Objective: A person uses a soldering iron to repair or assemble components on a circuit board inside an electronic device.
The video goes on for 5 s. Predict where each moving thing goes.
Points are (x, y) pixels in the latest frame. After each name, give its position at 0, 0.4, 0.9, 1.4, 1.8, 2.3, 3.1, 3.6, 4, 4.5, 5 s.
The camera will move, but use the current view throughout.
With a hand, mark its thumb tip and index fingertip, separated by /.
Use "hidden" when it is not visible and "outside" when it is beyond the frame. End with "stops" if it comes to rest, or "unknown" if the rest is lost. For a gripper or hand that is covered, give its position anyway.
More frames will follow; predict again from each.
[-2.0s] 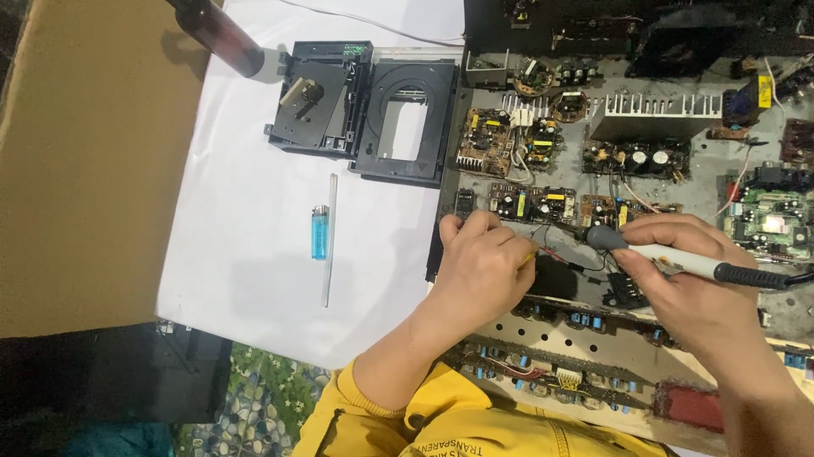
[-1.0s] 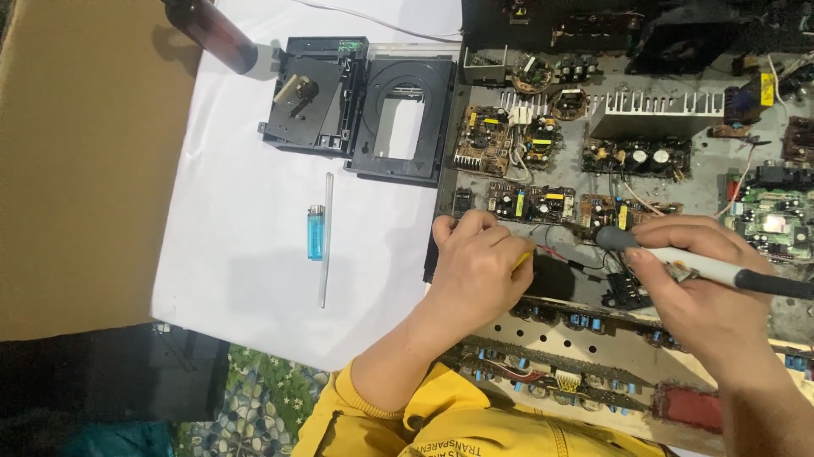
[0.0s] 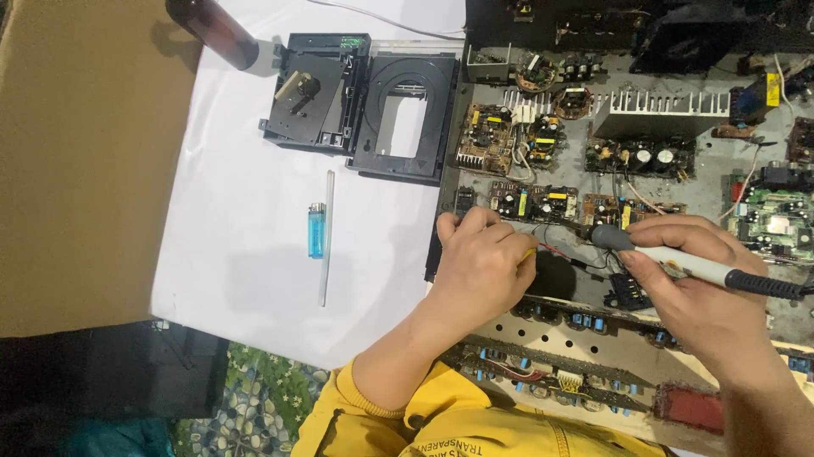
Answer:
left hand: (524, 246)/(530, 251) (526, 247)/(531, 249) (524, 244)/(531, 246) (523, 244)/(527, 249) (524, 243)/(530, 246) (521, 244)/(530, 246) (526, 245)/(531, 242) (526, 240)/(532, 243) (527, 237)/(528, 244) (526, 233)/(528, 240) (530, 229)/(532, 238)

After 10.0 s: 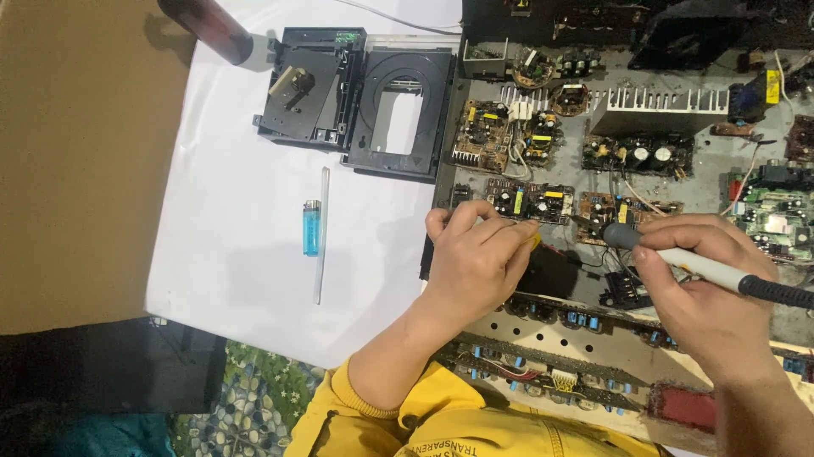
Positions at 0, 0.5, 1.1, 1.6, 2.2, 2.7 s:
white and grey soldering iron: (691, 260) (710, 258) (704, 234) (691, 220) (696, 218) (692, 226)
yellow solder wire spool: (533, 237) (529, 244) (518, 239) (515, 235) stops
left hand: (531, 229)/(528, 235) (528, 231)/(527, 236) (516, 228)/(526, 219) (513, 223)/(522, 211) stops
right hand: (638, 244)/(644, 244) (655, 236)/(665, 237) (661, 219)/(667, 217) (659, 213)/(660, 211) (658, 210)/(661, 210) (656, 222)/(656, 218)

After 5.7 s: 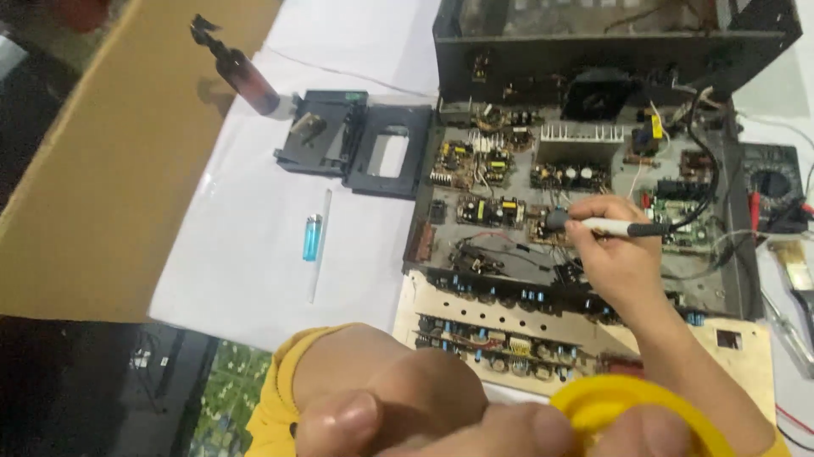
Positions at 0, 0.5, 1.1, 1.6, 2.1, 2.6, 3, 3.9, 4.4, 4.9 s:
white and grey soldering iron: (602, 225) (602, 231) (602, 230) (626, 229) (680, 235) (651, 245) (638, 251) (634, 248) (621, 248) (625, 249)
yellow solder wire spool: (636, 429) (606, 365) (623, 347) (534, 256) (509, 230) (499, 234) (498, 240) (502, 237) stops
left hand: (431, 411)/(607, 393) (620, 376)/(622, 310) (645, 317)/(619, 269) (511, 197)/(521, 195) (514, 226)/(519, 217) (493, 223)/(501, 222) (497, 229)/(499, 226) (503, 227)/(505, 223) (506, 225)/(508, 227) (506, 224)/(507, 232)
right hand: (568, 219)/(572, 215) (568, 225)/(572, 222) (570, 225)/(574, 221) (585, 220)/(588, 217) (632, 224)/(639, 220) (607, 240)/(615, 231) (600, 243)/(604, 240) (596, 238)/(601, 236) (586, 241)/(589, 238) (589, 242)/(594, 238)

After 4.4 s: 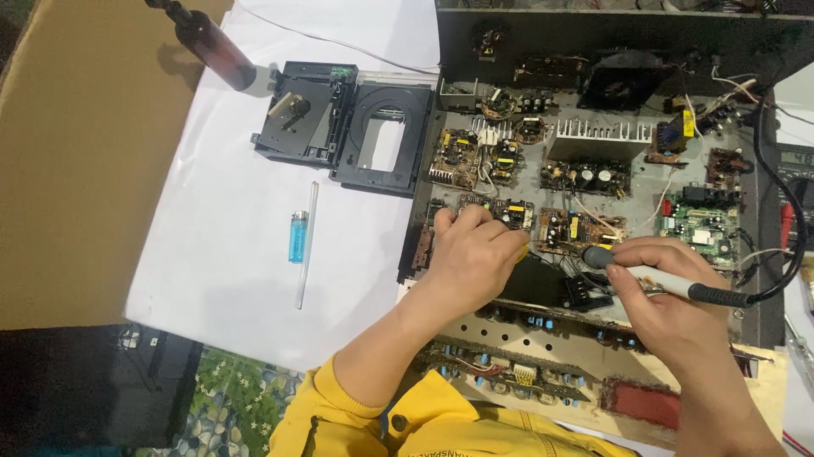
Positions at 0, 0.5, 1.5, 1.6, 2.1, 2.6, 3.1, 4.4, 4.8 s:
white and grey soldering iron: (653, 277) (657, 279) (656, 277) (656, 277) (651, 277) (651, 278) (651, 277) (702, 260) (692, 260)
right hand: (613, 264)/(616, 261) (616, 266)/(621, 261) (615, 263)/(620, 262) (615, 263)/(619, 263) (613, 266)/(617, 263) (611, 264)/(614, 264) (611, 265)/(613, 265) (649, 247)/(656, 243) (643, 252)/(648, 245)

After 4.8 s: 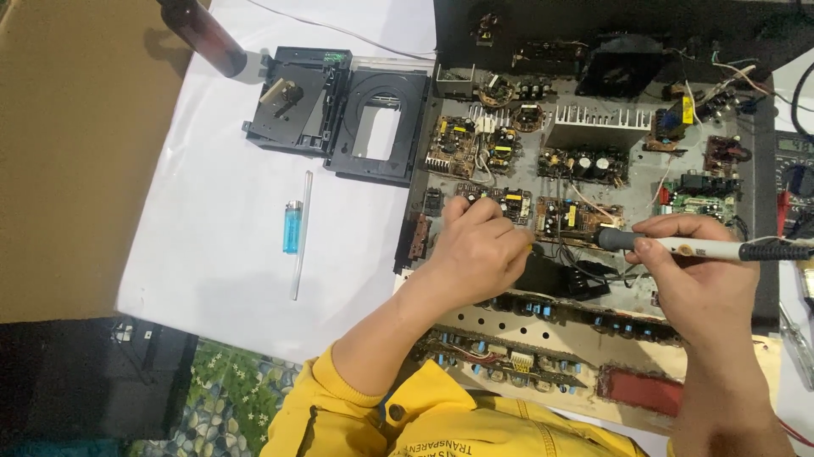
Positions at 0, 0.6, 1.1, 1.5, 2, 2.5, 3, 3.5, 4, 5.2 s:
white and grey soldering iron: (689, 246) (686, 248) (684, 248) (682, 248) (679, 250) (676, 251) stops
right hand: (641, 239)/(646, 232) (640, 238)/(647, 233) (638, 239)/(644, 234) (636, 239)/(644, 234) (634, 240)/(642, 237) (629, 242)/(637, 240) (627, 241)/(633, 240) stops

